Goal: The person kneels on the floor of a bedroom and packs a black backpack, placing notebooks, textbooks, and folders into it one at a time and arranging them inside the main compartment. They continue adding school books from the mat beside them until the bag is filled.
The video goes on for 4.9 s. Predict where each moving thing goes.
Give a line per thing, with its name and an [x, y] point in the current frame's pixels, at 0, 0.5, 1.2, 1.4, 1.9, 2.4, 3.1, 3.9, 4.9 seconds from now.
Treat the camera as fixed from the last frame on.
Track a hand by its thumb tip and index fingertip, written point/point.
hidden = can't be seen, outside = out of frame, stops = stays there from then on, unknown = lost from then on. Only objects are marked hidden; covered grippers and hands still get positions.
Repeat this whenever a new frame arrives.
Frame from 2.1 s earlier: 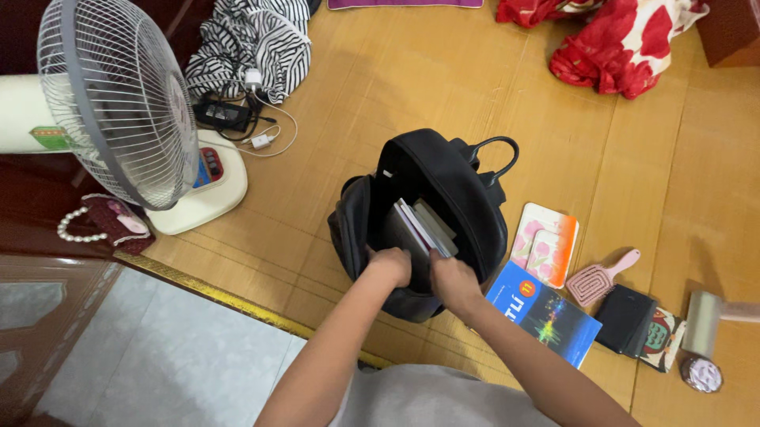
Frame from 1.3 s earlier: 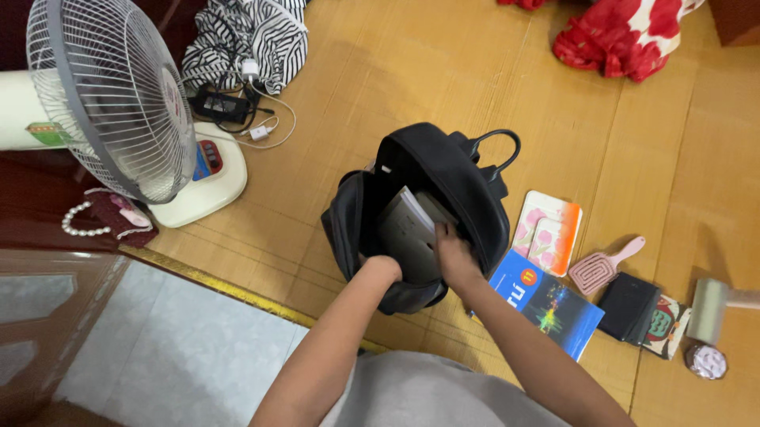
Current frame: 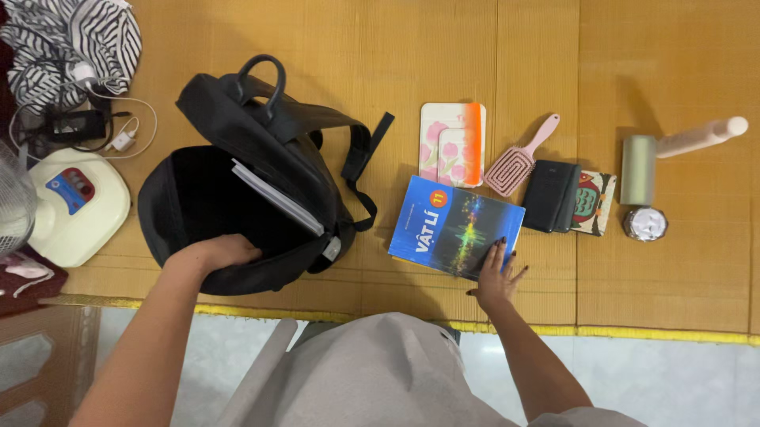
black backpack: [249, 186] [246, 185] [270, 180] [277, 179] [277, 173] [296, 172] [303, 174] [303, 174] [292, 175]
blue physics textbook: [456, 229] [458, 221] [436, 142] [390, 93] [226, 209] [286, 209] [271, 202] [270, 194] [239, 197]
left hand: [260, 253]/[255, 259] [257, 250]/[254, 258] [285, 241]/[275, 244] [293, 234]/[283, 237] [300, 244]/[305, 237] [309, 247]/[316, 240] [314, 246]/[321, 243] [310, 246]/[301, 219] [313, 239]/[307, 232]
right hand: [469, 291]/[498, 240] [498, 258]/[493, 250] [547, 175]/[511, 143] [560, 111]/[540, 73] [311, 151]/[279, 137] [264, 159]/[252, 145] [313, 214]/[311, 200] [299, 213]/[299, 191] [283, 232]/[268, 198]

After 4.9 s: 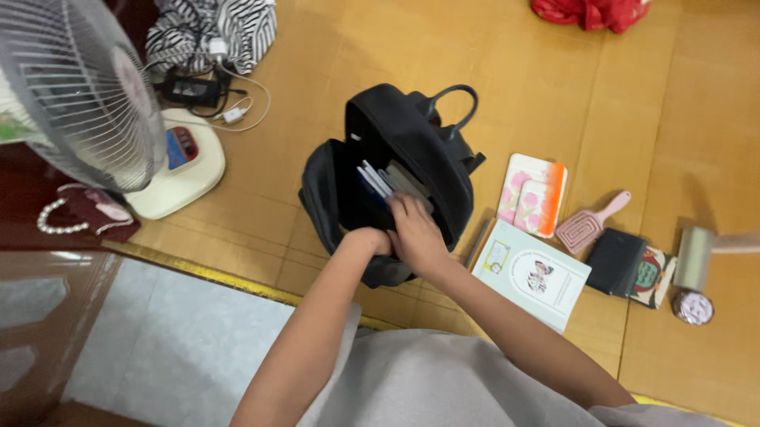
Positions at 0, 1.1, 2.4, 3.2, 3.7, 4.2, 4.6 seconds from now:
black backpack: [387, 185] [344, 186] [353, 183] [364, 203] [397, 179] [398, 184] [396, 188]
blue physics textbook: [373, 192] [387, 205] [387, 205] hidden hidden hidden hidden
pale green butterfly notebook: [531, 275] [531, 275] [555, 257] [433, 195] [411, 222] [380, 199] [387, 203]
left hand: [394, 248]/[383, 241] [337, 242]/[335, 255] [360, 240]/[350, 246] [380, 237]/[371, 237] [396, 241]/[394, 245] [408, 240]/[400, 244] [401, 247]/[390, 250]
right hand: [389, 234]/[389, 199] [513, 316]/[537, 278] [598, 282]/[587, 264] [474, 160]/[447, 133] [361, 178]/[363, 176] [384, 212]/[391, 196] [413, 231]/[413, 232]

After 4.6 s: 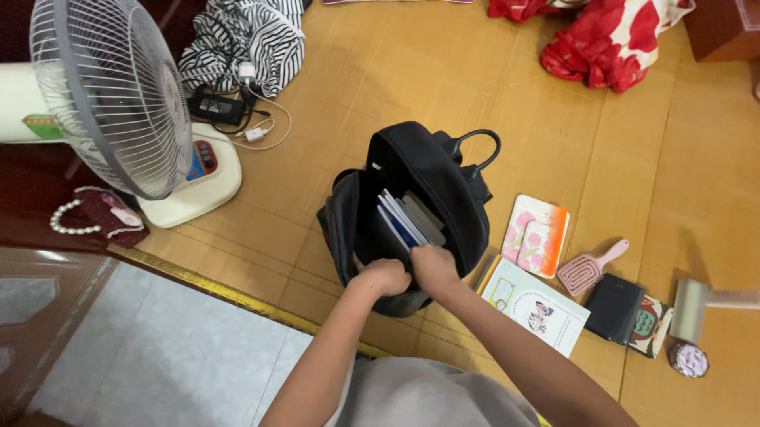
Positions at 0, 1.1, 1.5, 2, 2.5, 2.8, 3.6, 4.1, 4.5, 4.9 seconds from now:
black backpack: [406, 217] [392, 215] [389, 214] [393, 214] [396, 213] [394, 212] [397, 213] [392, 211] [397, 214] [375, 216]
pale green butterfly notebook: [533, 311] [533, 311] [533, 311] [533, 311] [533, 311] [533, 311] [533, 314] [545, 303] [626, 281] [508, 246]
left hand: [408, 275]/[396, 278] [362, 281]/[356, 283] [347, 279]/[343, 281] [350, 277]/[343, 278] [356, 277]/[349, 277] [355, 279]/[347, 279] [361, 282]/[353, 282] [368, 281]/[358, 281] [386, 277]/[377, 276] [394, 277]/[387, 280]
right hand: [420, 261]/[419, 261] [514, 337]/[537, 307] [516, 358]/[528, 320] [519, 352]/[526, 320] [523, 345]/[523, 325] [508, 366]/[512, 350] [512, 350]/[518, 345] [538, 345]/[529, 337] [680, 310]/[678, 294] [577, 232]/[566, 202]

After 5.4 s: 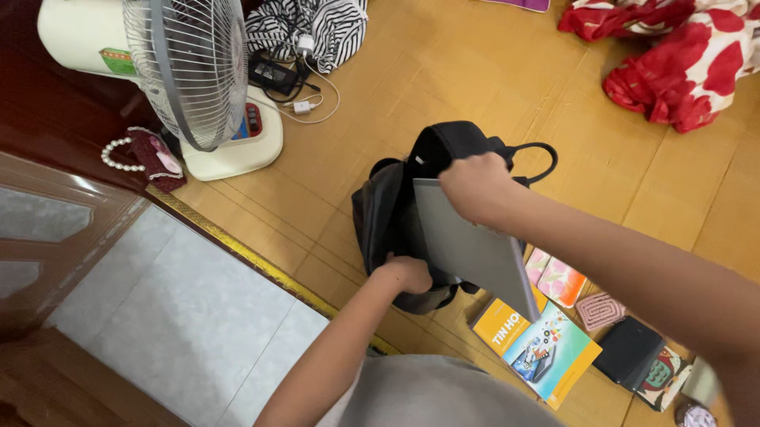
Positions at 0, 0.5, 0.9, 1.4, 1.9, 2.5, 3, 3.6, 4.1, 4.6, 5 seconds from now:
black backpack: [422, 211] [436, 210] [441, 215] [438, 217] stops
pale green butterfly notebook: [473, 243] [458, 249] [444, 232] [424, 230] [413, 227] [394, 228] [375, 224] [371, 222] [399, 228] hidden hidden
yellow informatics textbook: [537, 348] [537, 348] [537, 348] [537, 348] [537, 348] [537, 348] [537, 348] [545, 337] [557, 326] [664, 306] outside
left hand: [424, 279]/[417, 278] [428, 288]/[424, 287] [434, 288]/[433, 286] [428, 290]/[422, 289] [419, 283]/[416, 285] [423, 244]/[386, 212] [398, 240]/[364, 225] [390, 238]/[368, 226] [409, 241]/[379, 190] [414, 244]/[417, 207] [396, 242]/[396, 224]
right hand: [469, 202]/[470, 202] [430, 196]/[431, 196] [403, 207]/[404, 210] [440, 256]/[443, 252] [424, 247]/[426, 237] [582, 328]/[574, 323] [500, 386]/[557, 365] [524, 382]/[523, 375] [561, 382]/[550, 367] [670, 361]/[680, 340] outside

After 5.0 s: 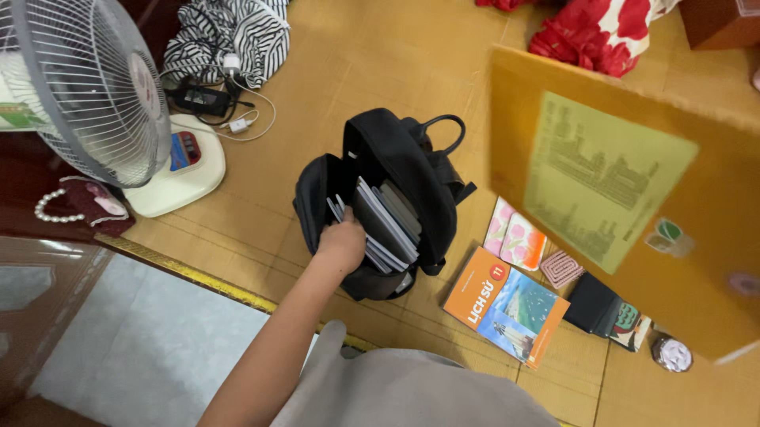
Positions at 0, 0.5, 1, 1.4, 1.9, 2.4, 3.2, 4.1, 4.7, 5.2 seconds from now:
yellow informatics textbook: [623, 196] [411, 205] [386, 206] [375, 193] [393, 243] [370, 215] hidden hidden hidden hidden
orange history textbook: [506, 306] [506, 306] [506, 306] [506, 306] [506, 306] [506, 306] [506, 306] [506, 306] [512, 301] [524, 276]
left hand: [353, 240]/[351, 223] [366, 244]/[367, 239] [369, 257]/[370, 247] [366, 259]/[368, 251] [365, 258]/[371, 248] [364, 259]/[371, 240] [347, 244]/[367, 221] [322, 239]/[347, 215] [331, 240]/[354, 215] [350, 244]/[363, 214]
right hand: [719, 214]/[720, 178] [425, 152]/[419, 127] [363, 144]/[359, 123] [356, 135]/[355, 122] [368, 206]/[367, 194] [385, 241]/[388, 236] [434, 292]/[425, 280] [503, 350]/[523, 321] [511, 346]/[513, 329] [539, 326]/[532, 306]

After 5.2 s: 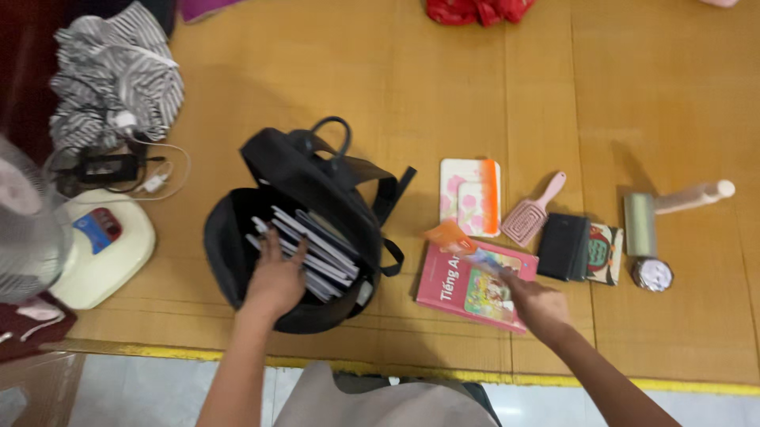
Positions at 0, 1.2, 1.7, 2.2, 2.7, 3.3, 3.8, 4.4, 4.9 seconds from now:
orange history textbook: [475, 253] [301, 228] [313, 233] [326, 204] [322, 216] [317, 239] [315, 229] hidden hidden
left hand: [299, 272]/[304, 237] [316, 267]/[319, 260] [316, 267]/[319, 251] [315, 271]/[319, 248] [318, 272]/[335, 260] [322, 268]/[330, 261] [321, 265]/[326, 260] [304, 248]/[305, 213] [296, 260]/[284, 222]
right hand: [515, 290]/[503, 272] [342, 164]/[315, 147] [306, 163]/[285, 155] [306, 130]/[296, 112] [303, 142]/[297, 135] [304, 218]/[306, 203] [351, 260]/[349, 257] [362, 290]/[353, 277] [460, 326]/[466, 309]

